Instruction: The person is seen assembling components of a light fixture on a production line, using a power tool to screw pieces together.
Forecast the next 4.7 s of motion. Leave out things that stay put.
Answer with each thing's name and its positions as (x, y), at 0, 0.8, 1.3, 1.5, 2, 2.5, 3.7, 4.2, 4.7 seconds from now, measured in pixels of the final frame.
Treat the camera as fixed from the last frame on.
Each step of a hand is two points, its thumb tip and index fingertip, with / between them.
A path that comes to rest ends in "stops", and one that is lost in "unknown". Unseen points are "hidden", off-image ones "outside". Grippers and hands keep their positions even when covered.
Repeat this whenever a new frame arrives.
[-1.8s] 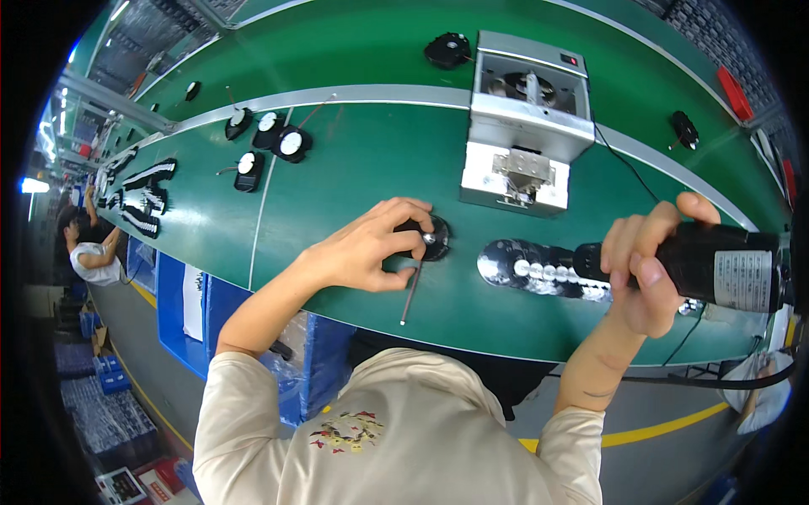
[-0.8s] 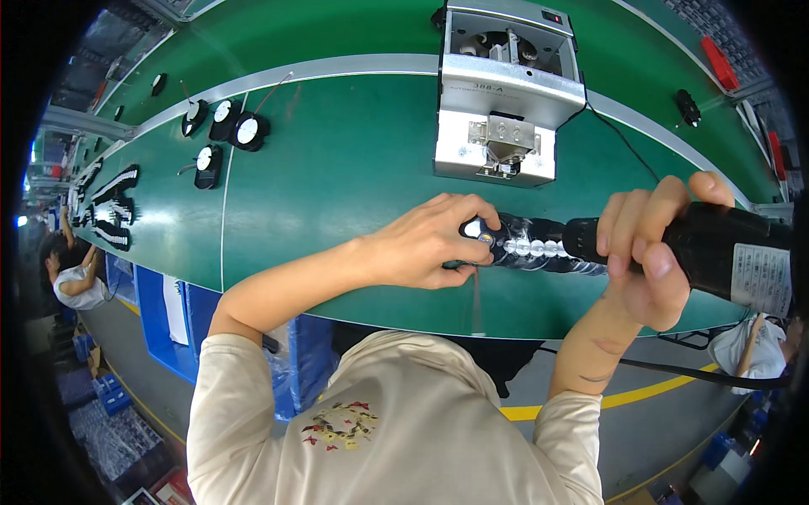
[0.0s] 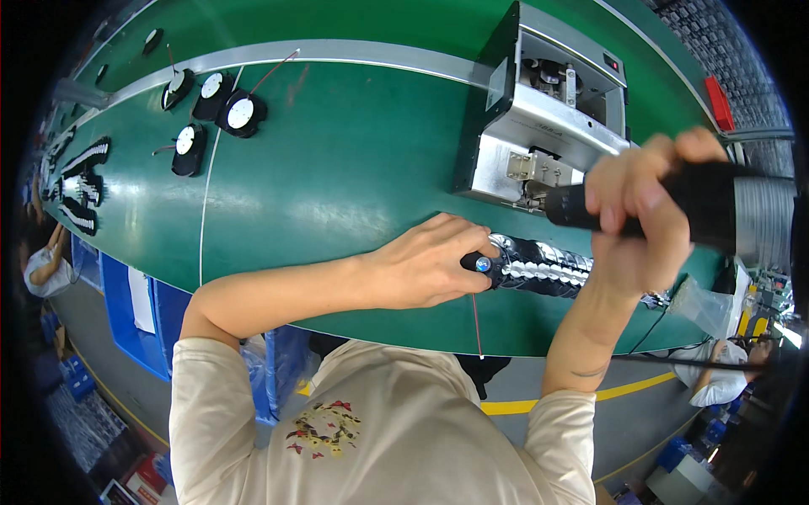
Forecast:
black electric screwdriver: (685, 208) (624, 285) (695, 213) (682, 201) (718, 240) (727, 237) (603, 349) (679, 366) (688, 346)
black lamp housing with wire: (480, 263) (478, 262) (477, 263) (478, 264) (477, 262) (478, 263) (480, 267) (459, 276) (500, 14)
black lamp housing with wire: (153, 40) (153, 40) (153, 40) (153, 40) (153, 40) (153, 40) hidden hidden (238, 8)
left hand: (467, 289)/(478, 286) (472, 291)/(480, 286) (472, 289)/(479, 283) (471, 289)/(476, 283) (472, 288)/(477, 283) (473, 289)/(472, 284) (464, 295)/(481, 289) (441, 291)/(465, 282) (276, 3)/outside
right hand: (649, 195)/(678, 118) (548, 271)/(604, 227) (681, 191)/(717, 135) (653, 174)/(685, 113) (762, 253)/(781, 208) (760, 236)/(785, 188) (542, 325)/(600, 304) (676, 388)/(760, 314) (653, 345)/(726, 283)

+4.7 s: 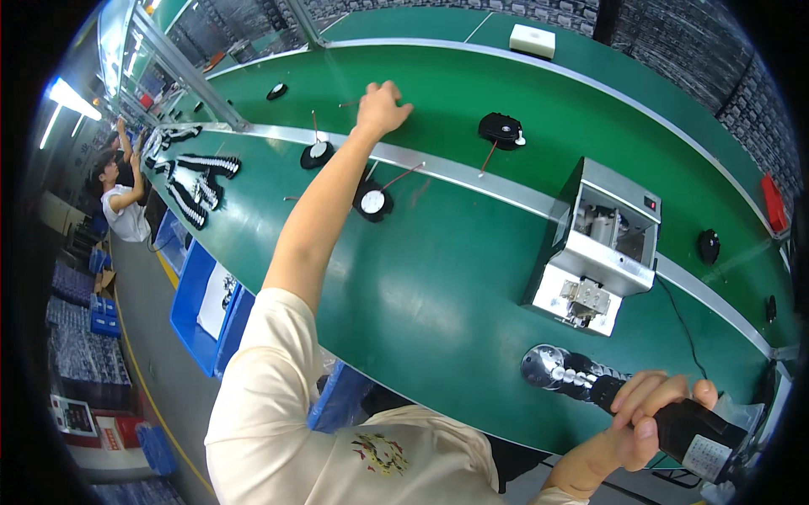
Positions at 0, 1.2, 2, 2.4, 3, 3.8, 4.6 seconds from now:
black electric screwdriver: (673, 424) (675, 420) (684, 371) (675, 299) (633, 372) (666, 321) (597, 414)
black lamp housing with wire: (383, 106) (519, 365) (549, 368) (532, 353) (526, 350) (527, 351) (527, 356)
left hand: (411, 109)/(397, 99) (488, 363)/(501, 357) (526, 384)/(532, 379) (525, 383)/(525, 380) (524, 386)/(529, 382) stops
right hand: (643, 423)/(711, 371) (647, 413)/(709, 343) (686, 363)/(729, 299) (655, 282)/(679, 232) (610, 366)/(646, 328) (662, 307)/(687, 253) (570, 402)/(610, 390)

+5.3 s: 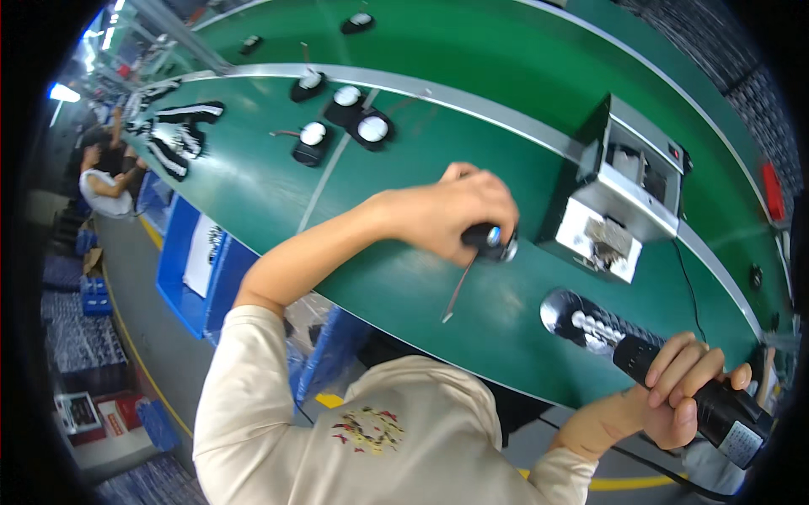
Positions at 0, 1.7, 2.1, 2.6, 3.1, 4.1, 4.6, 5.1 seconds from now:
black electric screwdriver: (698, 396) (704, 378) (704, 378) (714, 332) (705, 252) (681, 309) (683, 294) (637, 354)
black lamp housing with wire: (490, 239) (585, 98) stops
black lamp housing with wire: (358, 23) (534, 300) (570, 316) (573, 308) (550, 298) stops
left hand: (472, 248)/(503, 233) (508, 318)/(520, 298) (542, 335)/(560, 329) (541, 332)/(553, 327) (531, 327)/(543, 325) (538, 330)/(543, 325) (536, 329)/(544, 325) (531, 331)/(544, 327)
right hand: (683, 407)/(744, 371) (676, 374)/(723, 329) (664, 378)/(726, 337) (698, 327)/(744, 274) (678, 242)/(703, 189) (662, 308)/(706, 263) (668, 294)/(705, 240) (605, 342)/(649, 321)

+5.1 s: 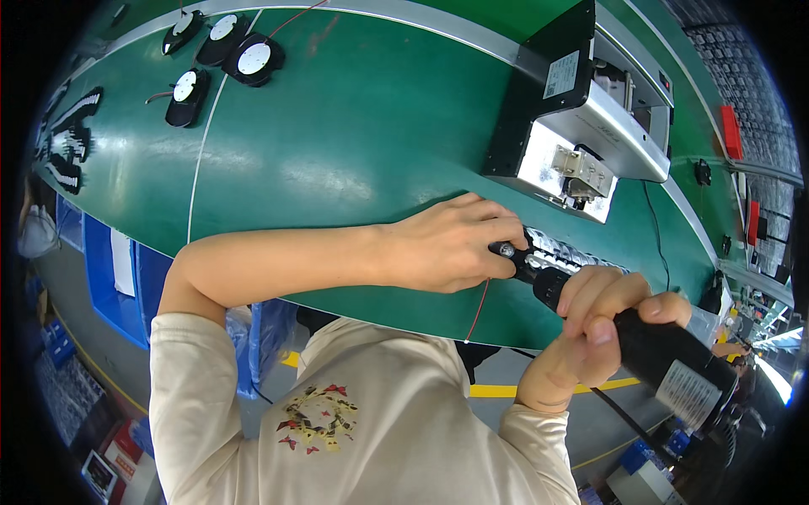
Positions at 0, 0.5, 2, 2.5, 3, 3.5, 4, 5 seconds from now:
black electric screwdriver: (637, 341) (685, 368) (700, 359) (716, 358) (724, 227) (672, 297) (705, 296) (627, 361)
black lamp housing with wire: (508, 251) (494, 245) (685, 101) stops
black lamp housing with wire: hidden hidden (557, 308) (560, 284) (524, 262) (517, 256) stops
left hand: (487, 278)/(502, 273) (462, 271)/(495, 262) (460, 269)/(484, 264) (497, 284)/(513, 276) (490, 280)/(500, 276) (490, 282)/(501, 277) (490, 280)/(504, 277) (481, 284)/(499, 280)
right hand: (596, 320)/(653, 301) (672, 384)/(741, 343) (670, 347)/(741, 300) (700, 357)/(757, 291) (705, 200)/(739, 154) (635, 283)/(685, 241) (688, 288)/(745, 237) (583, 331)/(638, 325)

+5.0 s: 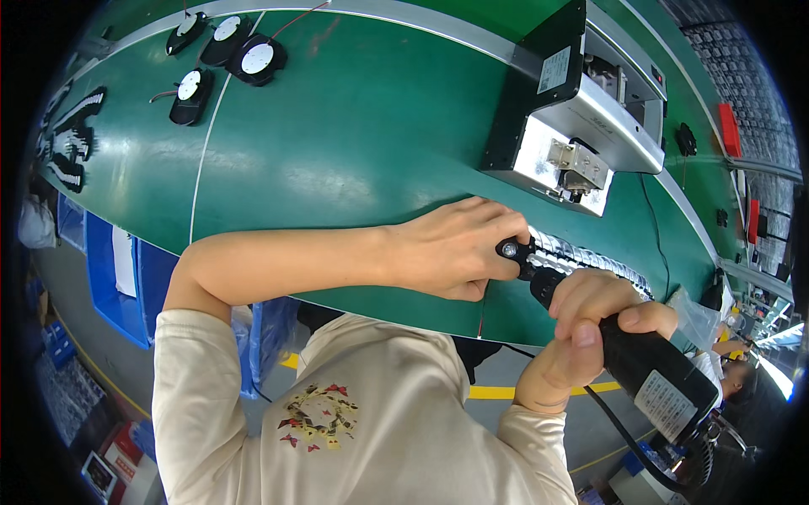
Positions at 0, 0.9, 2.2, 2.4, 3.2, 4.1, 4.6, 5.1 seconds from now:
black electric screwdriver: (627, 348) (682, 366) (690, 371) (693, 368) (724, 249) (663, 291) (671, 300) (707, 226)
black lamp housing with wire: (512, 250) (720, 142) stops
black lamp housing with wire: (258, 59) (251, 68) (532, 261) (537, 261) (514, 250) stops
left hand: (480, 279)/(497, 275) (239, 95)/(260, 55) (499, 278)/(521, 274) (506, 279)/(527, 274) (488, 284)/(498, 275) (499, 279)/(497, 272) (482, 274)/(504, 270) (486, 272)/(499, 269)
right hand: (580, 319)/(636, 312) (656, 363)/(721, 333) (656, 372)/(721, 344) (660, 373)/(725, 342) (701, 217)/(746, 166) (627, 281)/(679, 243) (622, 285)/(673, 254) (682, 207)/(722, 149)

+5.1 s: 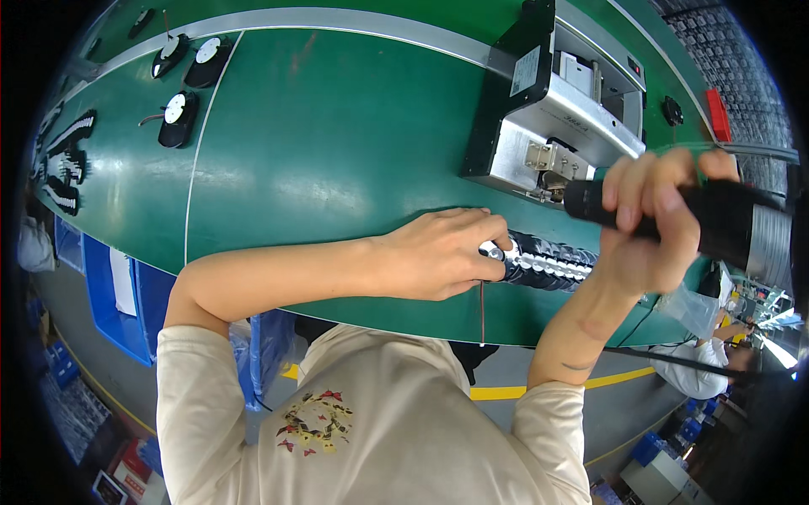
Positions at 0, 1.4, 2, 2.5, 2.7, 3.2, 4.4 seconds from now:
black electric screwdriver: (688, 217) (693, 338) (687, 327) (690, 343) (690, 343) (692, 345) (671, 279)
black lamp housing with wire: (493, 251) (360, 104) outside outside outside outside hidden
black lamp housing with wire: outside outside outside (452, 157) (513, 232) (597, 304) (494, 249)
left hand: (473, 275)/(485, 272) (324, 142)/(362, 106) outside (364, 123)/(371, 109) (374, 207)/(386, 185) (487, 284)/(508, 274) (473, 278)/(487, 277)
right hand: (660, 200)/(699, 137) (677, 343)/(735, 305) (652, 316)/(708, 280) (655, 332)/(709, 291) (653, 331)/(709, 288) (653, 339)/(715, 289) (649, 273)/(699, 223)

